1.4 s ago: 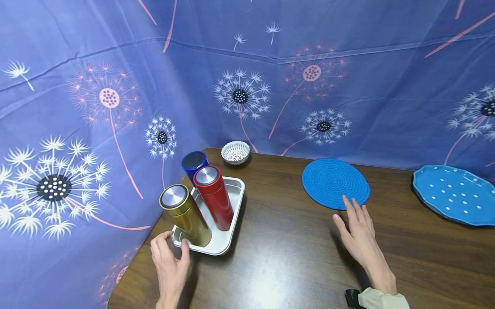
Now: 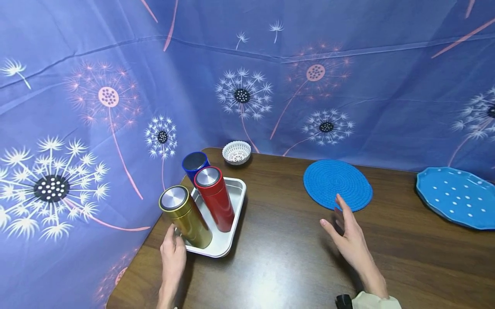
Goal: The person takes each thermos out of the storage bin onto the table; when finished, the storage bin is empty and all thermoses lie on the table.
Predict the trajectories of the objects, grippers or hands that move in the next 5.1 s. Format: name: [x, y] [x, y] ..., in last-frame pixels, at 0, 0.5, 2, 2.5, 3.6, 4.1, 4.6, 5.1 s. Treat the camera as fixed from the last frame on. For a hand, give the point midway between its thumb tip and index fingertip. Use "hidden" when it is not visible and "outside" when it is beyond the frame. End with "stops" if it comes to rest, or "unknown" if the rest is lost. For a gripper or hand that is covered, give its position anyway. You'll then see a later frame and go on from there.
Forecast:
red thermos: [217, 200] [217, 200] [217, 200] [217, 200] [217, 199] [214, 190] [220, 186] [239, 186]
right hand: [336, 208] [312, 205] [240, 199] [228, 196] [220, 194] [218, 185] [223, 182] [243, 183]

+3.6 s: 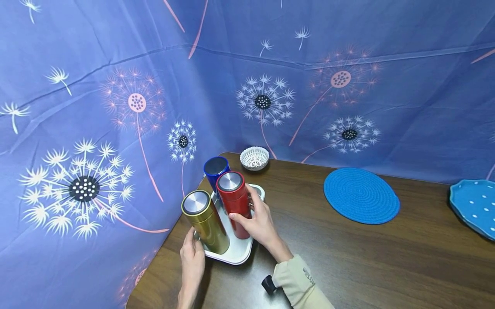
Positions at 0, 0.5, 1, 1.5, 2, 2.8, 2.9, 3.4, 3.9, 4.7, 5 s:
red thermos: [237, 204] [235, 195] [241, 192] [261, 192] [291, 197] [344, 211] [349, 213] [385, 220] [402, 225] stops
right hand: [239, 199] [239, 190] [245, 188] [266, 189] [296, 195] [353, 209] [360, 210] [398, 217] [416, 222] stops

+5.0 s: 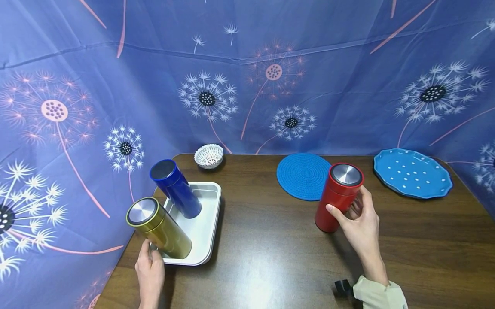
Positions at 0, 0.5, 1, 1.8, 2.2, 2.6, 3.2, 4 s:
right hand: [347, 195] [350, 196] [357, 205] [348, 240] [315, 236] [278, 228] [223, 219] [175, 221]

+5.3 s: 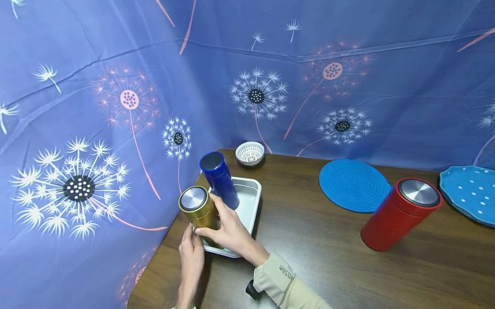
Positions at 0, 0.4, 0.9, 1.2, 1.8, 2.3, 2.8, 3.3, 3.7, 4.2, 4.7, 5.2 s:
gold thermos: [203, 218] [200, 212] [215, 205] [231, 199] [264, 196] [299, 198] [322, 202] [335, 202] [338, 204] stops
right hand: [203, 214] [200, 210] [217, 204] [235, 198] [269, 195] [305, 197] [329, 200] [342, 200] [345, 200] [347, 200] [348, 201] [356, 215]

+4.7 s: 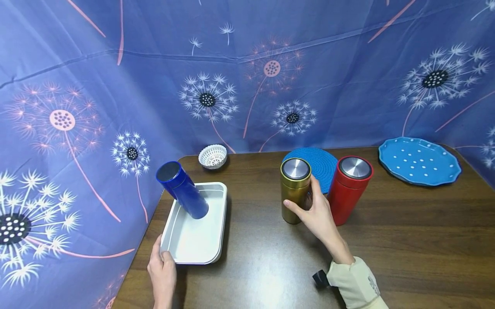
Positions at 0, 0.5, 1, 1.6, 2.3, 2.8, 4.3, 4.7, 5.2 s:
right hand: [301, 187] [309, 199] [313, 223] [291, 234] [268, 221] [249, 205] [194, 181] [184, 177] [180, 184]

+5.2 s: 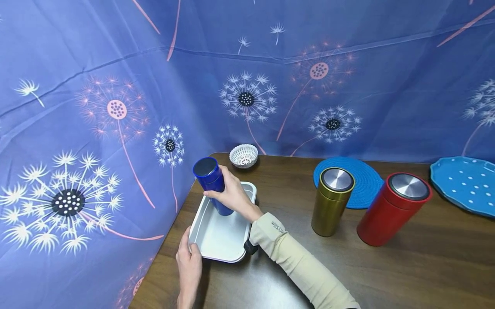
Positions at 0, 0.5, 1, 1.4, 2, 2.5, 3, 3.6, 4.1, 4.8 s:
blue thermos: [214, 185] [214, 180] [220, 178] [233, 177] [260, 174] [272, 180] [278, 189] [282, 193] stops
right hand: [213, 180] [213, 175] [220, 173] [234, 174] [262, 171] [276, 175] [283, 184] [286, 189] stops

